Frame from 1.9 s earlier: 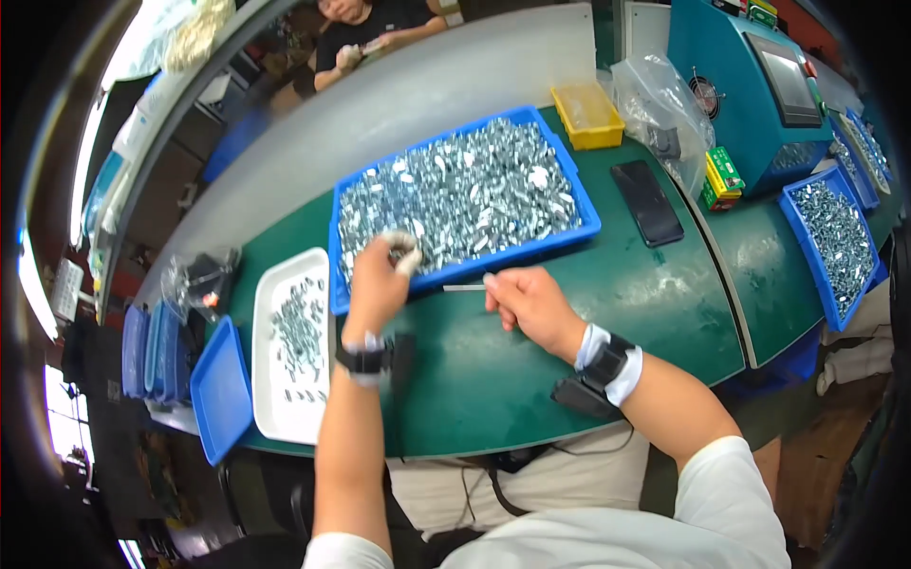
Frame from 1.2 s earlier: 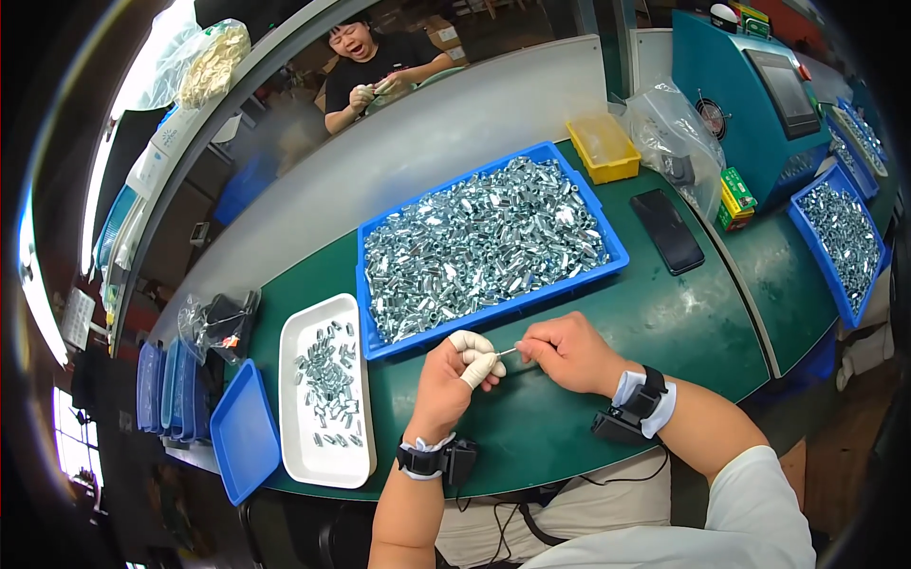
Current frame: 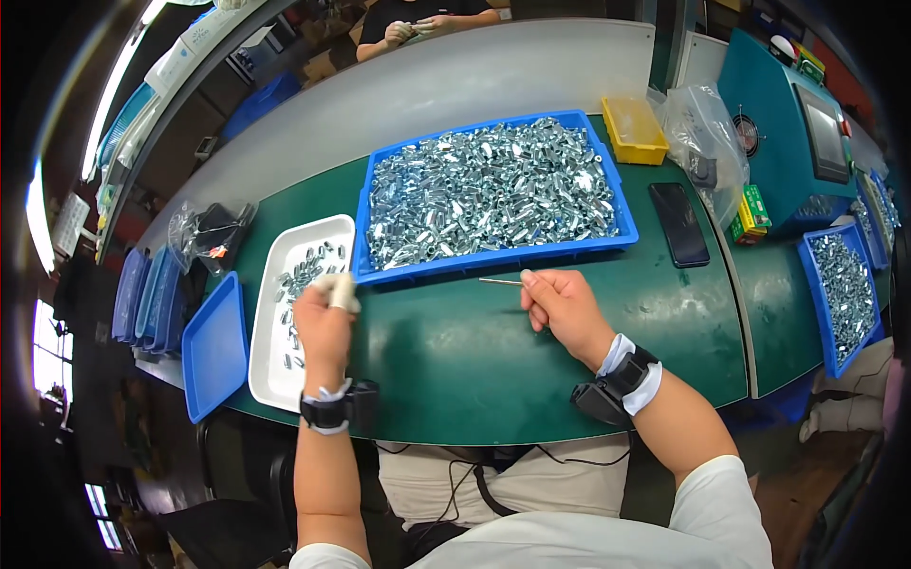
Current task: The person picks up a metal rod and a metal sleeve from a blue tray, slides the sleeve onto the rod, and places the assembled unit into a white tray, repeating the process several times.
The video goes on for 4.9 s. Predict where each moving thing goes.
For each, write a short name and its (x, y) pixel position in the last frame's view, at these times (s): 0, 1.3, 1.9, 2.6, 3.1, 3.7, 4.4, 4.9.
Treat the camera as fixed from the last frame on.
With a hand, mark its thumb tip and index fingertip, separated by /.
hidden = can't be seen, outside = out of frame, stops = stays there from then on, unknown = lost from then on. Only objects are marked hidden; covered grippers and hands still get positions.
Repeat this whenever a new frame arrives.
thin metal rod: (503, 282) (503, 282) (503, 284) (499, 308) (504, 306) (502, 311) (492, 290) (495, 284)
small metal sleeve: hidden (476, 283) (474, 287) (493, 308) (506, 307) (497, 313) hidden hidden
left hand: (354, 282)/(358, 285) (468, 287)/(478, 277) (458, 286)/(468, 274) (486, 304)/(496, 300) (499, 310)/(501, 297) (491, 308)/(494, 307) (358, 306)/(343, 290) (458, 234)/(453, 215)
right hand: (526, 275)/(527, 309) (523, 279)/(528, 310) (521, 281)/(528, 311) (507, 304)/(517, 323) (517, 293)/(524, 332) (513, 301)/(522, 335) (514, 284)/(517, 316) (515, 277)/(518, 310)

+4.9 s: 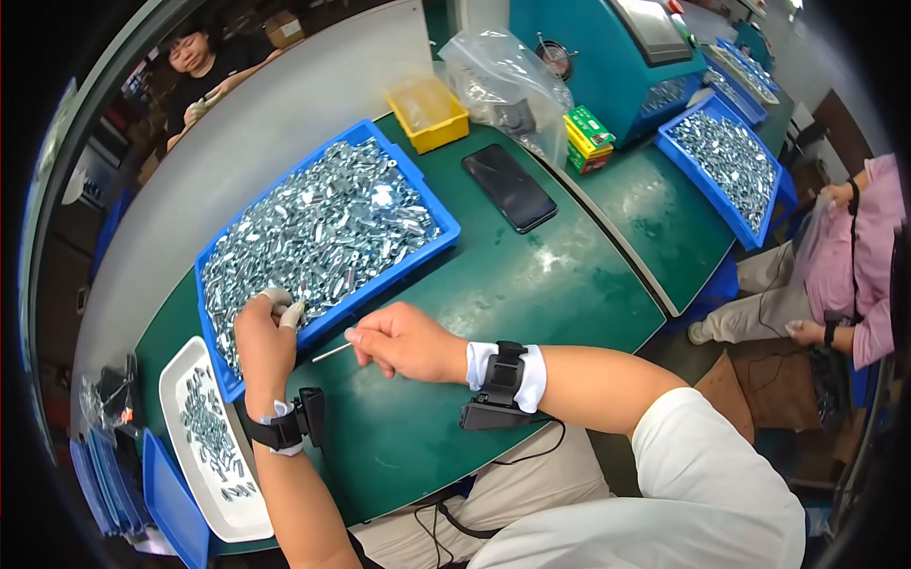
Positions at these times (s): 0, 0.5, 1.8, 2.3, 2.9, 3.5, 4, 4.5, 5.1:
thin metal rod: (333, 351) hidden (332, 340) (343, 339) (353, 360) (340, 358) hidden hidden (329, 341)
small metal sleeve: hidden hidden (303, 351) (321, 349) (333, 368) hidden hidden hidden hidden
left hand: (289, 310)/(276, 294) (287, 313)/(276, 295) (290, 349)/(289, 333) (324, 358)/(320, 337) (340, 370)/(340, 353) (330, 359)/(334, 367) (340, 354)/(342, 364) (344, 355)/(341, 355) (287, 360)/(293, 364)

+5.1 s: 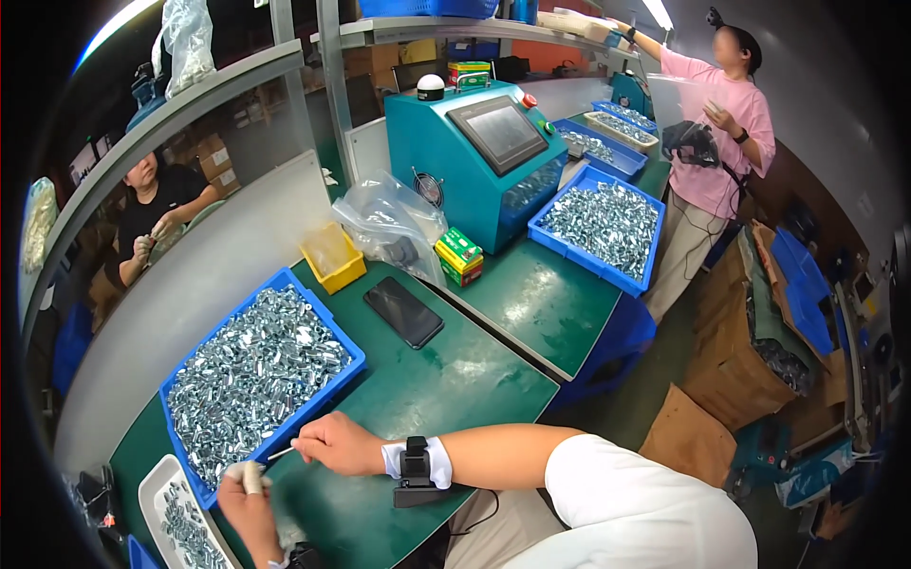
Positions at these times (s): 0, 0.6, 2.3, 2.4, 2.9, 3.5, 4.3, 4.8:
thin metal rod: (282, 452) (281, 451) (292, 447) (292, 447) (297, 439) (313, 446) (302, 450) (285, 442)
small metal sleeve: hidden hidden (275, 454) (274, 453) (280, 449) (287, 450) (297, 452) hidden
left hand: (252, 472)/(257, 475) (224, 490)/(211, 479) (264, 458)/(265, 446) (265, 458)/(265, 447) (268, 448)/(269, 439) (297, 450)/(299, 454) (302, 454)/(295, 446) (195, 512)/(190, 505)
right hand: (296, 449)/(317, 464) (290, 439)/(312, 459) (305, 436)/(320, 457) (305, 436)/(321, 457) (307, 431)/(321, 449) (311, 435)/(323, 449) (302, 426)/(326, 455) (297, 422)/(319, 448)

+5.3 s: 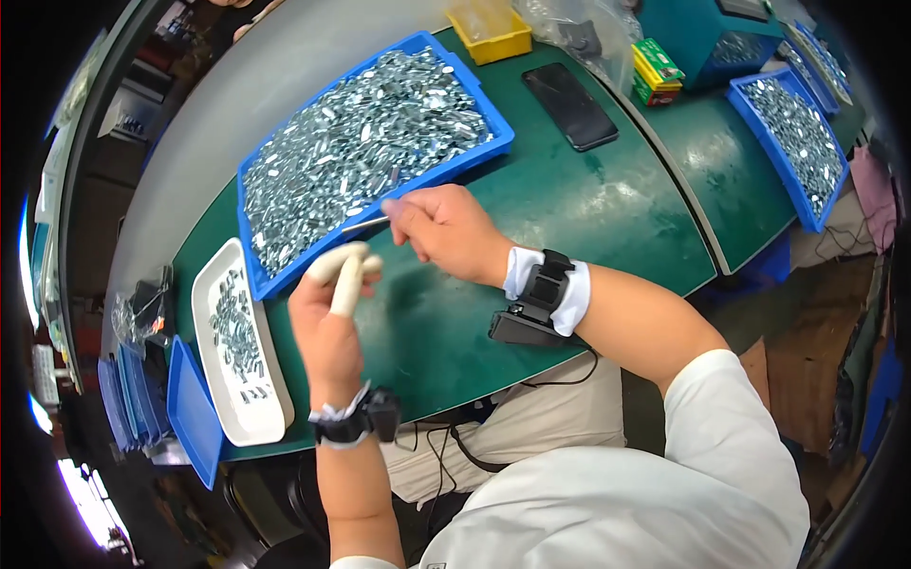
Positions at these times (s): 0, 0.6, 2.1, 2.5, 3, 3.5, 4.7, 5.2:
thin metal rod: (366, 223) (370, 334) (372, 272) (386, 210) (393, 207) (387, 213) hidden (392, 260)
left hand: (356, 265)/(363, 249) (303, 190)/(315, 184) (296, 197)/(308, 189) (353, 183)/(347, 176) (357, 183)/(352, 180) (347, 186)/(341, 175) (387, 244)/(390, 246) (405, 252)/(397, 250)
right hand: (385, 213)/(409, 246) (381, 311)/(391, 333) (387, 242)/(400, 286) (417, 189)/(421, 230) (418, 188)/(425, 226) (414, 191)/(419, 229) (402, 241)/(419, 262) (405, 231)/(430, 267)

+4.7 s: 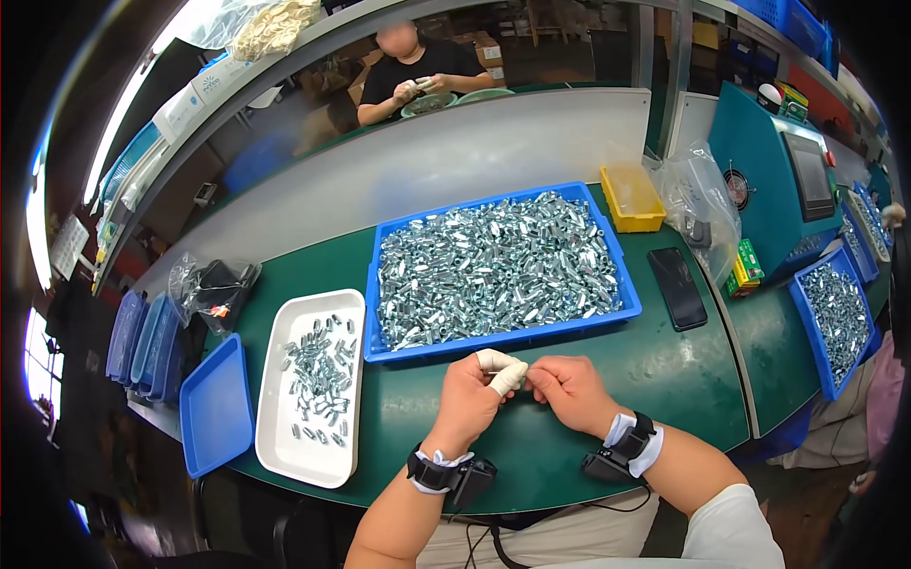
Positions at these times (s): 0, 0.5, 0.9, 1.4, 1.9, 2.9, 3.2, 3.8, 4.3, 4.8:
thin metal rod: hidden (517, 380) (526, 369) (549, 356) (531, 350) (535, 353) (540, 348) (528, 369) (533, 380) (519, 374)
small metal sleeve: hidden hidden hidden hidden hidden (509, 357) (512, 354) (515, 372) (533, 380) (509, 375)
left hand: (520, 366)/(519, 368) (535, 379)/(528, 375) (535, 371)/(530, 364) (526, 371)/(521, 370) (336, 378)/(330, 374) (499, 349)/(502, 348) (506, 353)/(510, 350) (515, 368)/(517, 370) (532, 383)/(531, 377) (507, 372)/(507, 379)
right hand: (533, 369)/(535, 388) (538, 361)/(544, 395) (546, 349)/(552, 384) (556, 345)/(565, 378) (556, 335)/(558, 370) (559, 335)/(559, 369) (562, 337)/(565, 369) (542, 357)/(546, 386) (542, 361)/(552, 397) (526, 364)/(534, 397)

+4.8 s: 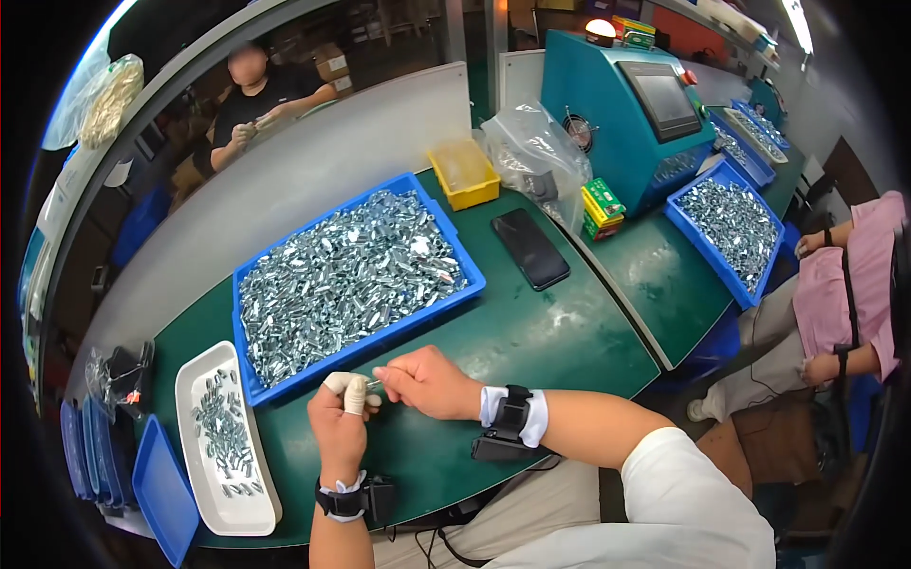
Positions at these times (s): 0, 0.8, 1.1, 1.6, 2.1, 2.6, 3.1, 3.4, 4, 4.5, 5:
thin metal rod: (374, 381) (362, 363) (358, 363) (355, 364) (360, 363) (371, 363) (371, 372) (376, 371) (379, 382) (375, 378) (365, 357)
small metal sleeve: hidden hidden hidden hidden hidden (349, 368) (351, 374) (365, 376) (378, 383) (368, 380) hidden
left hand: (364, 382)/(368, 388) (298, 339)/(284, 319) (318, 330)/(308, 307) (303, 334)/(296, 321) (302, 322)/(299, 316) (334, 367)/(336, 364) (345, 372)/(347, 363) (355, 375)/(359, 371) (376, 381)/(376, 382) (363, 375)/(367, 383) (207, 421)/(206, 416)
right hand: (376, 370)/(400, 399) (377, 348)/(392, 383) (372, 350)/(389, 384) (369, 350)/(386, 384) (373, 347)/(390, 383) (388, 352)/(401, 386) (385, 361)/(404, 386) (386, 362)/(403, 386) (383, 368)/(406, 398) (378, 365)/(400, 393) (383, 345)/(397, 376)

